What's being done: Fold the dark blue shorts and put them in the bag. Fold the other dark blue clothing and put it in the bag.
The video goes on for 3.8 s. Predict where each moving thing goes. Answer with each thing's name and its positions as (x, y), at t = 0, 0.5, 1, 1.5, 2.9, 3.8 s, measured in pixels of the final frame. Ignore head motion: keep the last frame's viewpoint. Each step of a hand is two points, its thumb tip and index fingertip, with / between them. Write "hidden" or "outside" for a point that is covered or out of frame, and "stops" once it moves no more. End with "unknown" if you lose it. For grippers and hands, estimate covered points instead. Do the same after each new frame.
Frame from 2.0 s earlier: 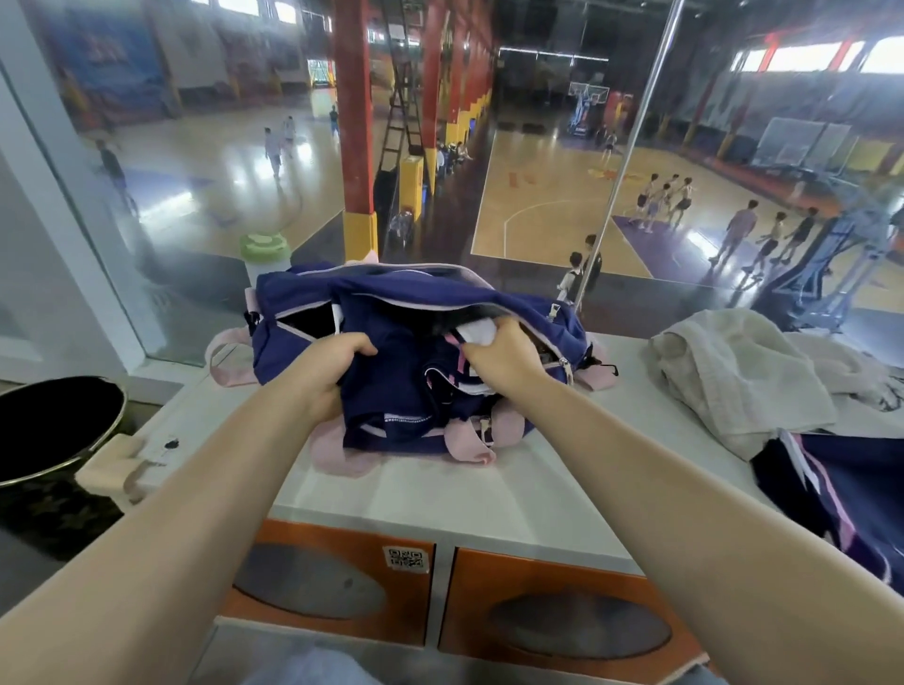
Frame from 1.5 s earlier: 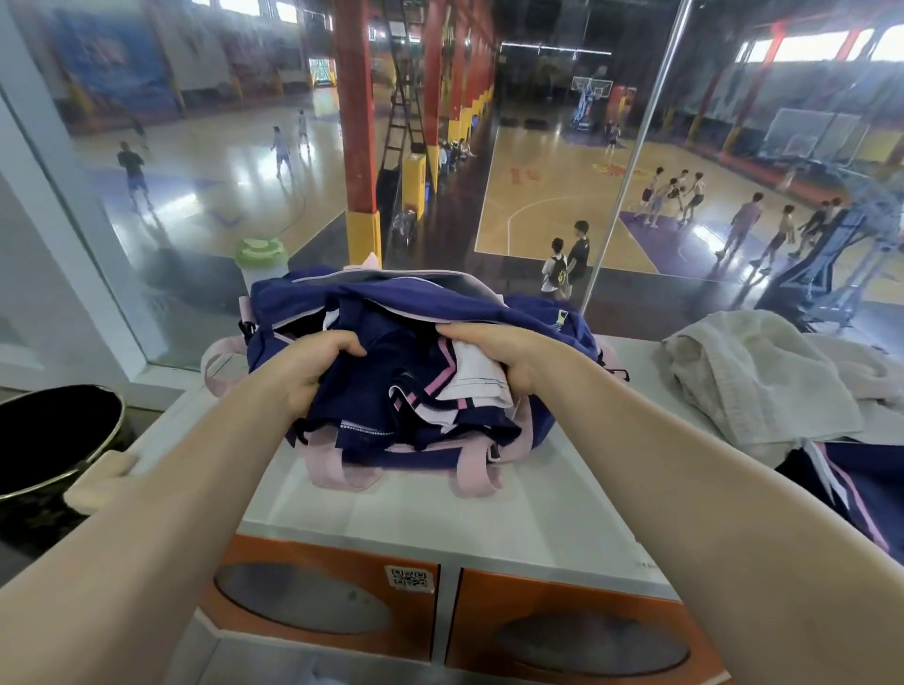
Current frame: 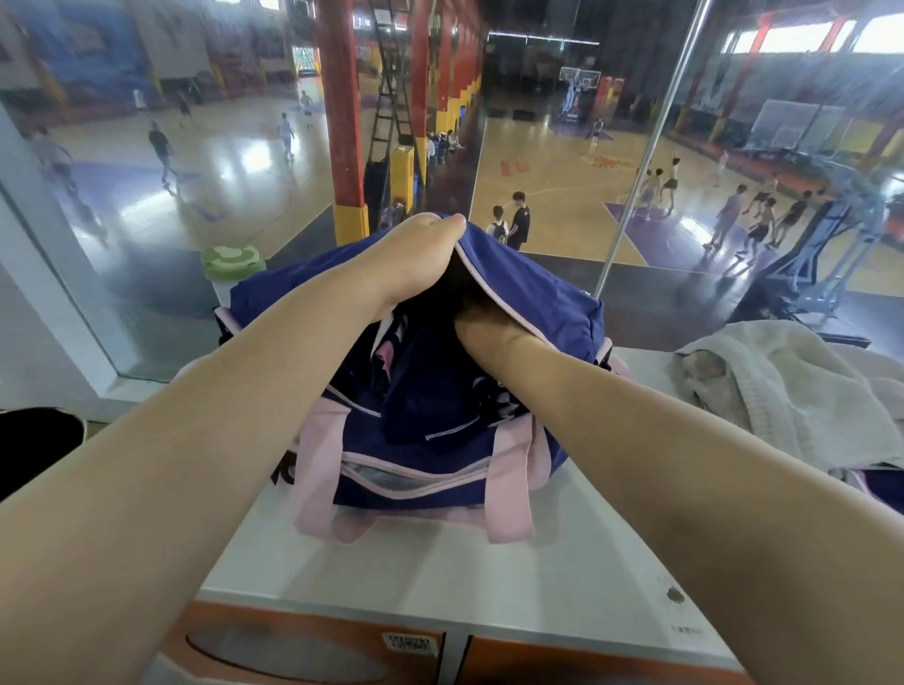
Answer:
blue duffel bag with pink straps: (417, 374) (418, 374) (421, 367) (475, 381) (450, 380) (450, 380)
dark blue shorts: (435, 384) (420, 374) (417, 375) (491, 384) hidden hidden
dark blue jersey with pink and white stripes: (886, 489) (886, 489) (886, 489) (886, 489) (894, 532) outside
left hand: (458, 213)/(459, 245) (456, 207)/(466, 233) (476, 205)/(486, 232) (566, 249)/(562, 279) outside/(895, 539) outside
right hand: (459, 317)/(466, 311) (440, 339)/(448, 317) (434, 342)/(459, 306) (522, 380)/(535, 338) outside outside

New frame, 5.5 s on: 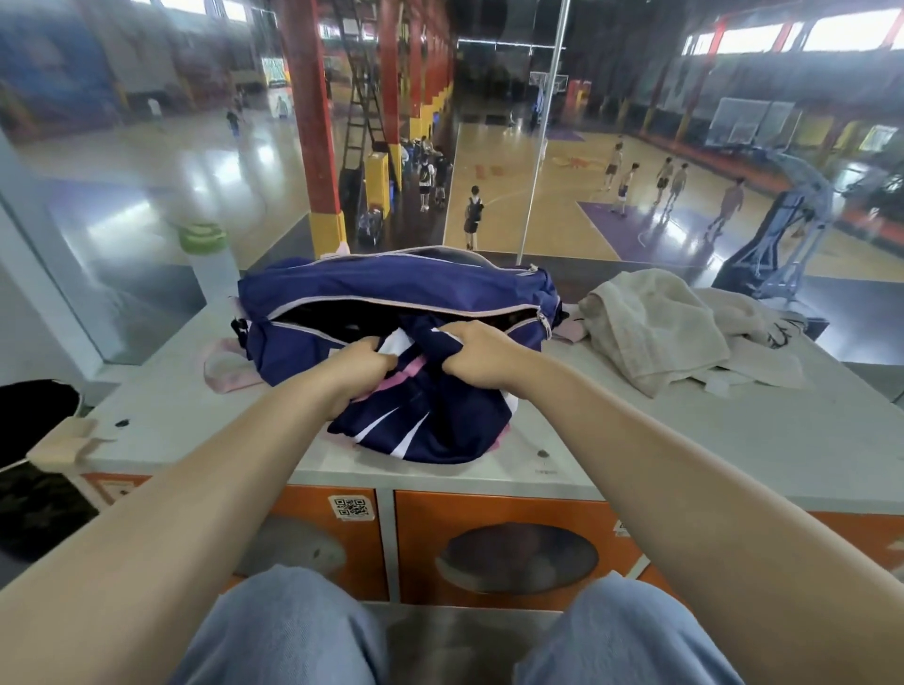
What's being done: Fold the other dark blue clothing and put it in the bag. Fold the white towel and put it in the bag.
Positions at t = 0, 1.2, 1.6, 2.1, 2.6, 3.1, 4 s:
dark blue jersey with pink and white stripes: (428, 405) hidden hidden hidden (459, 323) (478, 323) (478, 323)

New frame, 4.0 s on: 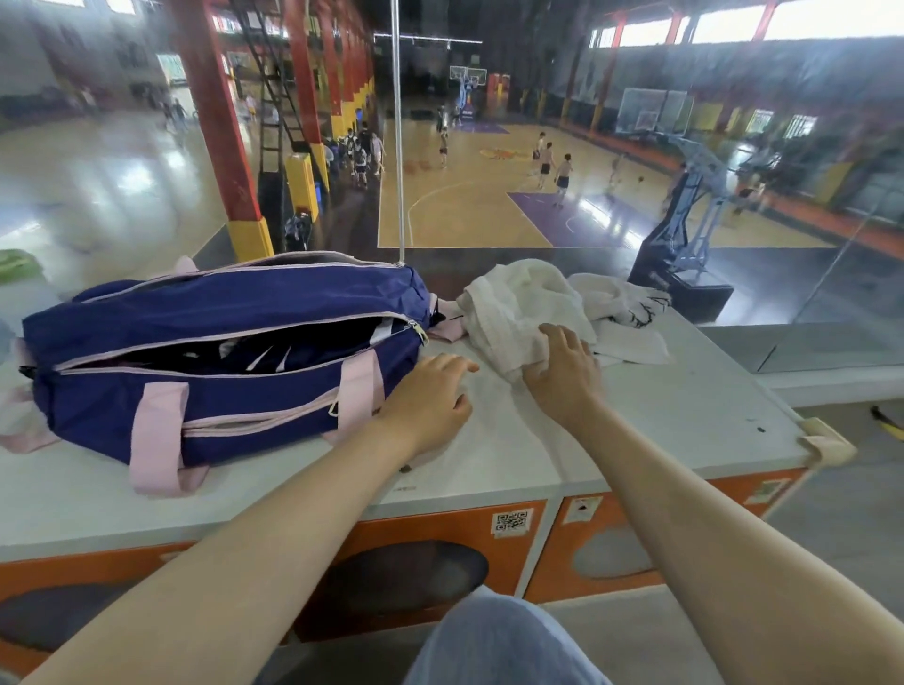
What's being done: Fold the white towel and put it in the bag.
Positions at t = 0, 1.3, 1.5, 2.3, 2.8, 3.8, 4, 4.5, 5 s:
white towel: (520, 311) (524, 298) (525, 289) (512, 314) (523, 200) (448, 401) (452, 426) (482, 403) (496, 405)
left hand: (463, 391)/(475, 359) (496, 291)/(493, 265) (449, 290)/(451, 286) (441, 249)/(432, 212) outside (268, 372)/(265, 384) (323, 384)/(324, 400) (458, 270)/(457, 258) (473, 249)/(460, 252)
right hand: (532, 369)/(541, 331) (545, 221)/(539, 220) (575, 203)/(568, 192) (550, 288)/(541, 275) outside (606, 425)/(566, 417) (586, 456)/(551, 449) (581, 358)/(585, 368) (512, 297)/(501, 289)

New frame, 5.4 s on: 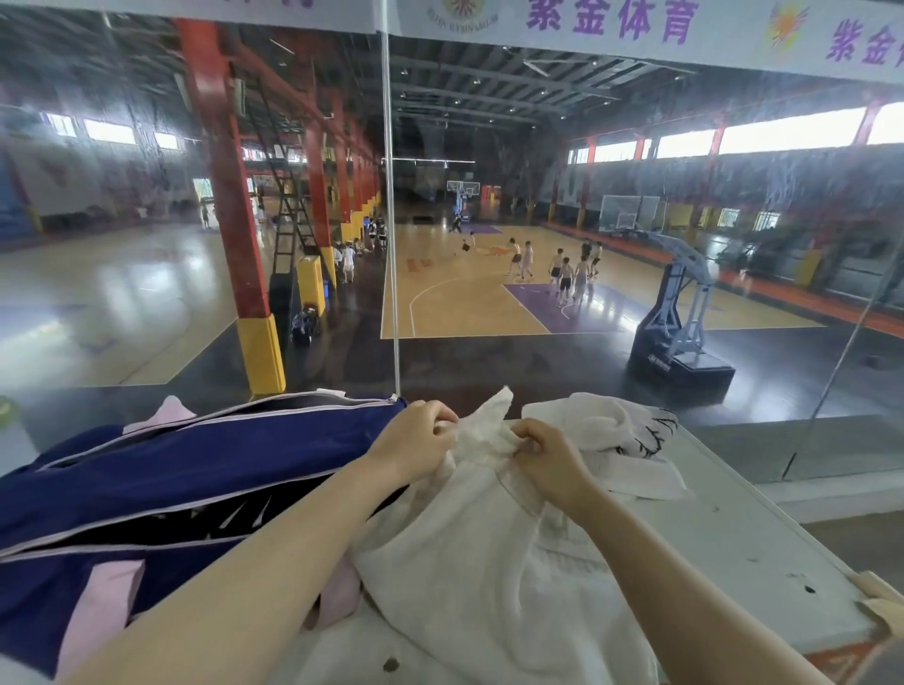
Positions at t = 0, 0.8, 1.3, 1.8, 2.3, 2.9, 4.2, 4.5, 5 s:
white towel: (494, 551) (474, 574) (476, 589) (479, 587) (498, 558) (502, 415) (510, 437) (521, 449) (498, 359)
left hand: (444, 421)/(459, 422) (445, 418)/(436, 396) (467, 436)/(468, 445) (440, 437)/(436, 445) (460, 467)/(454, 438) (375, 372)/(361, 392) (350, 347)/(368, 378) (355, 324)/(334, 335) (341, 220)/(337, 215)
right hand: (520, 459)/(507, 453) (485, 443)/(489, 447) (483, 443)/(482, 442) (486, 411)/(486, 420) (510, 355)/(502, 357) (641, 211)/(634, 214) (675, 248)/(669, 255) (686, 264)/(674, 263) (690, 255)/(682, 256)

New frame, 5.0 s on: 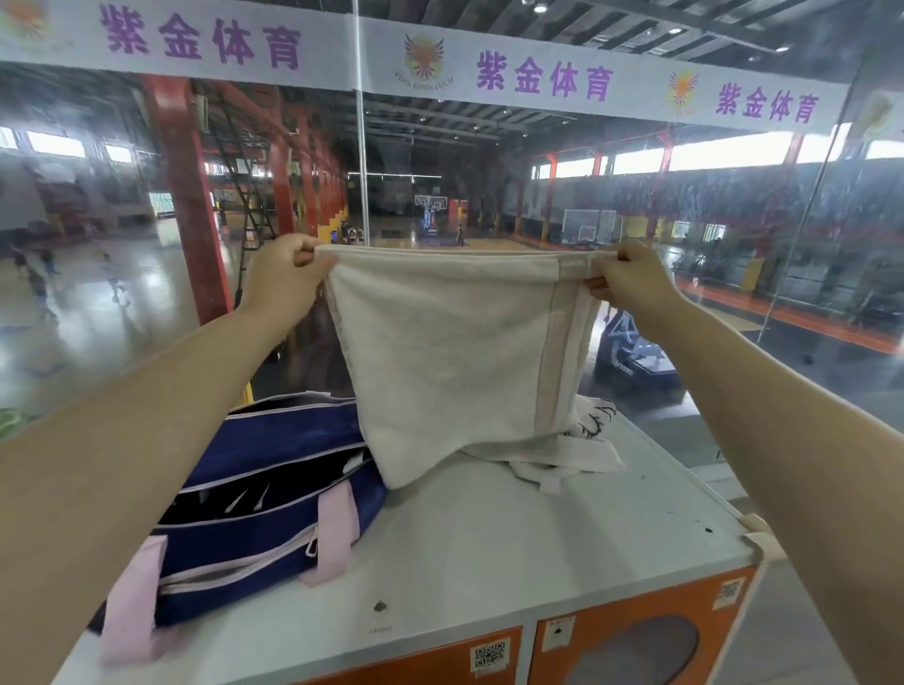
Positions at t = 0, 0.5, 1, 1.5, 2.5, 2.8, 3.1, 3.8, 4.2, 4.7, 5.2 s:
white towel: (459, 356) (491, 521) (519, 566) (499, 544) (515, 546) (525, 545) (524, 546) (526, 525) (542, 528) (523, 502) (477, 471)
left hand: (333, 250)/(329, 245) (358, 463)/(365, 474) (403, 509)/(405, 521) (384, 479)/(383, 490) (417, 493)/(412, 498) (421, 491)/(417, 494) (420, 468)/(421, 453) (438, 491)/(442, 458) (465, 547)/(462, 503) (442, 525)/(408, 469) (460, 364)/(468, 357)
right hand: (599, 273)/(594, 274) (658, 484)/(648, 488) (677, 523)/(672, 532) (583, 466)/(575, 471) (594, 485)/(596, 490) (599, 499)/(599, 485) (609, 503)/(618, 511) (592, 453)/(585, 443) (614, 455)/(601, 443) (577, 391)/(562, 383) (464, 349)/(464, 326)

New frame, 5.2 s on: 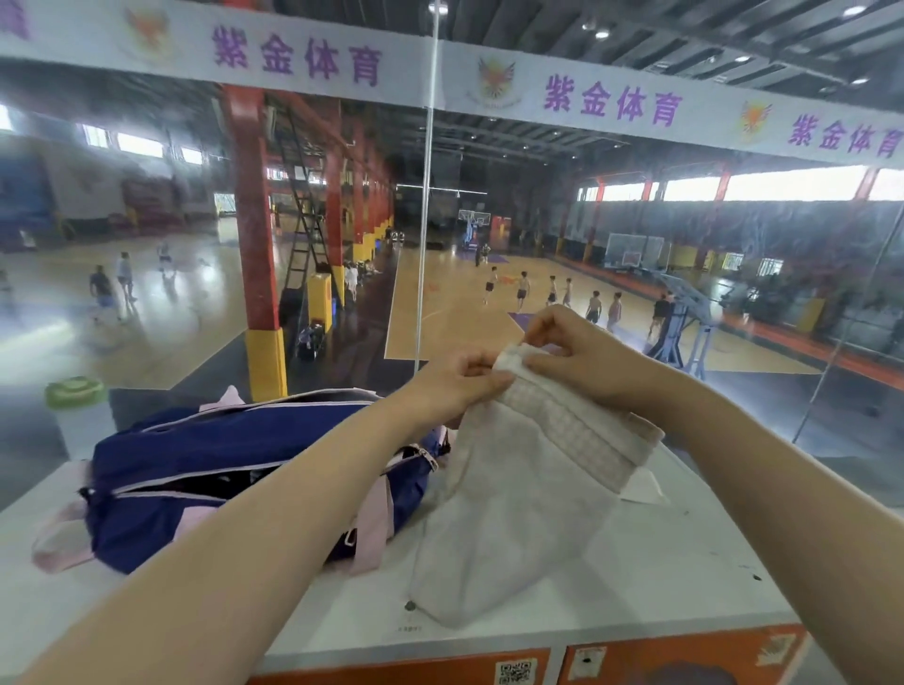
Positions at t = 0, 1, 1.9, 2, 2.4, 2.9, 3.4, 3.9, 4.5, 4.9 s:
blue duffel bag with pink straps: (254, 473) (254, 473) (254, 473) (254, 473) (254, 473) (254, 473) (249, 490) (227, 487) (254, 480) (253, 484)
white towel: (523, 480) (518, 364) (488, 557) (486, 558) (489, 570) (491, 571) (483, 520) (329, 506) (257, 480) (263, 447)
left hand: (513, 373)/(521, 367) (494, 286)/(501, 271) (450, 488)/(443, 478) (445, 497)/(445, 478) (481, 538)/(500, 523) (494, 574)/(493, 526) (350, 483)/(366, 454) (198, 462)/(218, 434) (209, 387)/(226, 382) (227, 370)/(239, 367)
right hand: (519, 358)/(521, 337) (584, 301)/(596, 293) (529, 505)/(527, 482) (525, 520)/(525, 500) (523, 528)/(532, 496) (494, 549)/(513, 552) (498, 481)/(488, 483) (347, 457)/(334, 454) (288, 452)/(283, 451) (296, 401)/(285, 415)

